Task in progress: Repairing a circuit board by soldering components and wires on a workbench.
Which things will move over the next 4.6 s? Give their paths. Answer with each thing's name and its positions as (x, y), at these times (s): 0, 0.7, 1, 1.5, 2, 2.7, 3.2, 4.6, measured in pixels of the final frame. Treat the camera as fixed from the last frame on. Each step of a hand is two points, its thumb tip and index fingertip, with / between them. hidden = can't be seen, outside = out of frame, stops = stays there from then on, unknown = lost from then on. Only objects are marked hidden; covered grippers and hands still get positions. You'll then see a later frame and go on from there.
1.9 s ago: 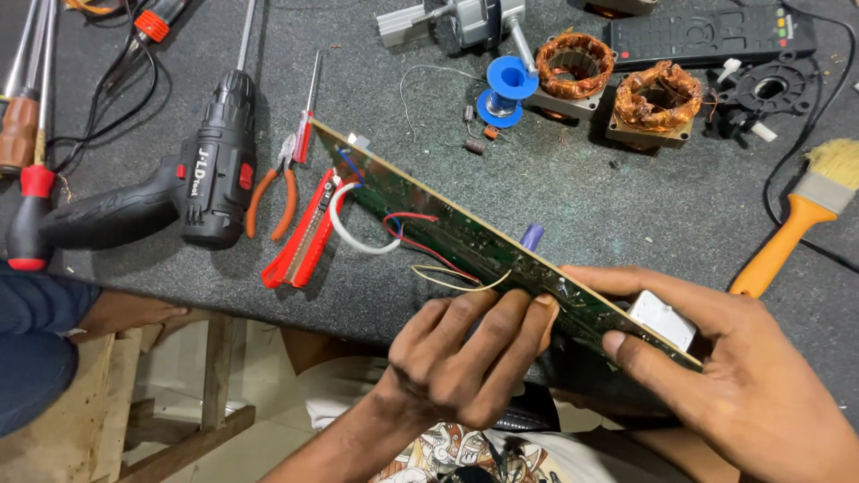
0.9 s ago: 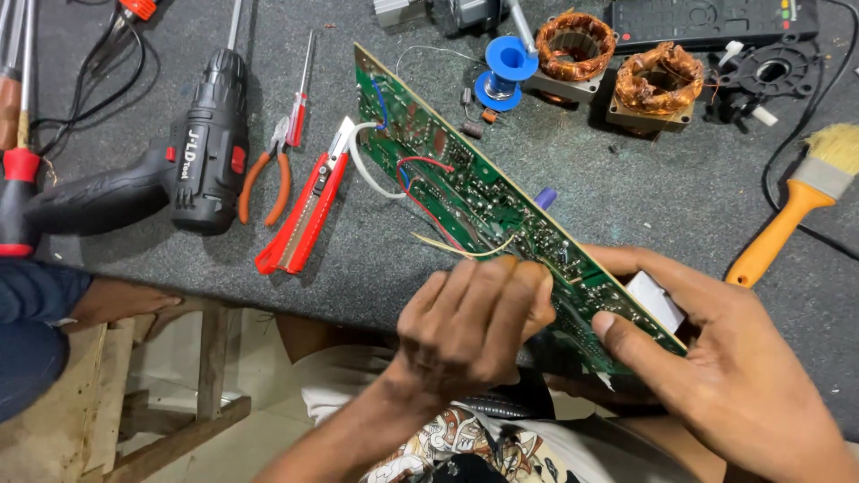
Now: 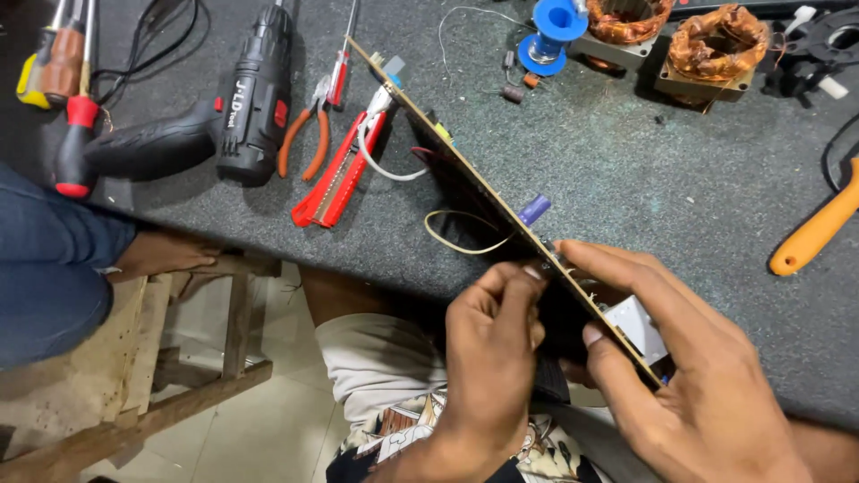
green and cream circuit board with wires: (505, 217) (523, 203) (523, 206) (497, 225) (523, 210) (516, 209) (522, 203) (518, 215)
left hand: (532, 269)/(536, 301) (529, 290)/(559, 252) (548, 253)/(548, 246) (525, 276)/(537, 273) (512, 281)/(525, 267) (525, 276)/(546, 251) (548, 257)/(542, 255) (553, 270)/(552, 277)
right hand: (602, 334)/(564, 250) (616, 311)/(587, 239) (616, 312)/(589, 235) (594, 339)/(557, 258) (614, 312)/(586, 244) (609, 313)/(584, 241) (617, 310)/(591, 239) (610, 324)/(578, 247)

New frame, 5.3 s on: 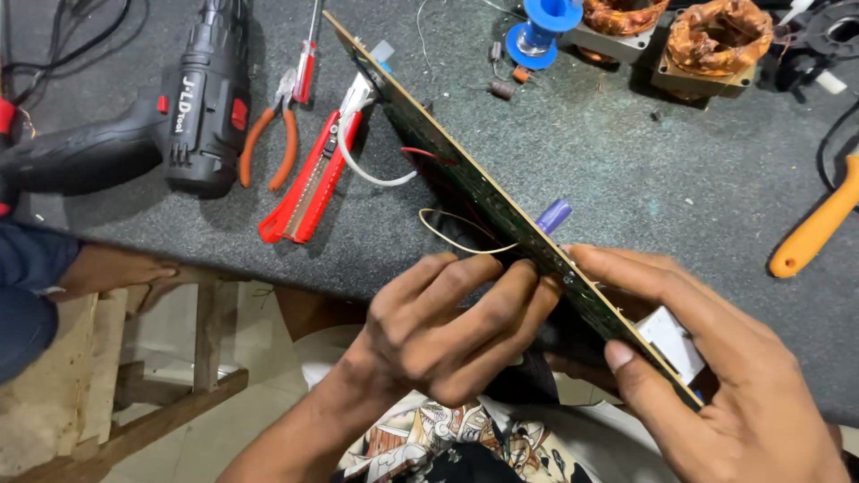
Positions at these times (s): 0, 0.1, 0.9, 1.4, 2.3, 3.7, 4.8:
left hand: (535, 318)/(551, 286) (522, 313)/(546, 283) (544, 305)/(530, 282) (541, 284)/(533, 307) (535, 287)/(532, 288) (532, 285)/(527, 282) (494, 291)/(506, 274)
right hand: (612, 340)/(575, 256) (612, 342)/(575, 259) (608, 344)/(578, 258) (603, 354)/(575, 259) (605, 352)/(578, 260) (608, 346)/(580, 262) (615, 364)/(620, 260)

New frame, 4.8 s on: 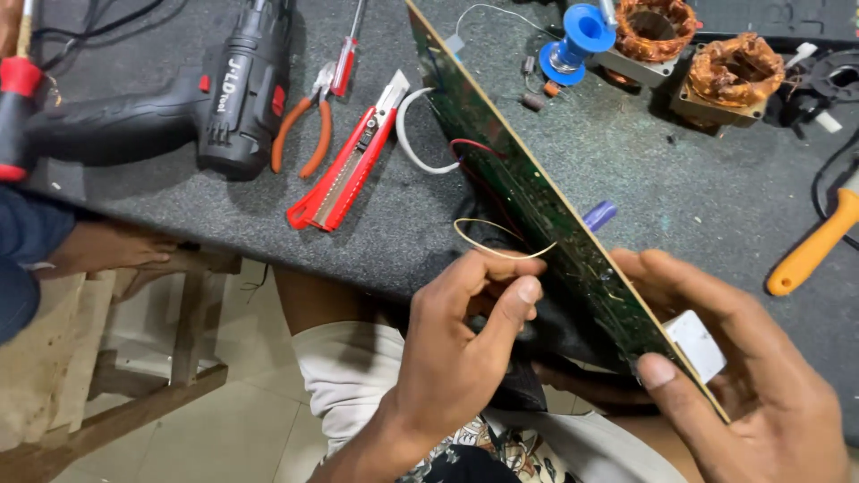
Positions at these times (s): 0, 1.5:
green and cream circuit board with wires: (553, 225) (524, 220)
left hand: (532, 285)/(542, 270) (530, 327)/(540, 321)
right hand: (642, 359)/(650, 263) (610, 377)/(596, 309)

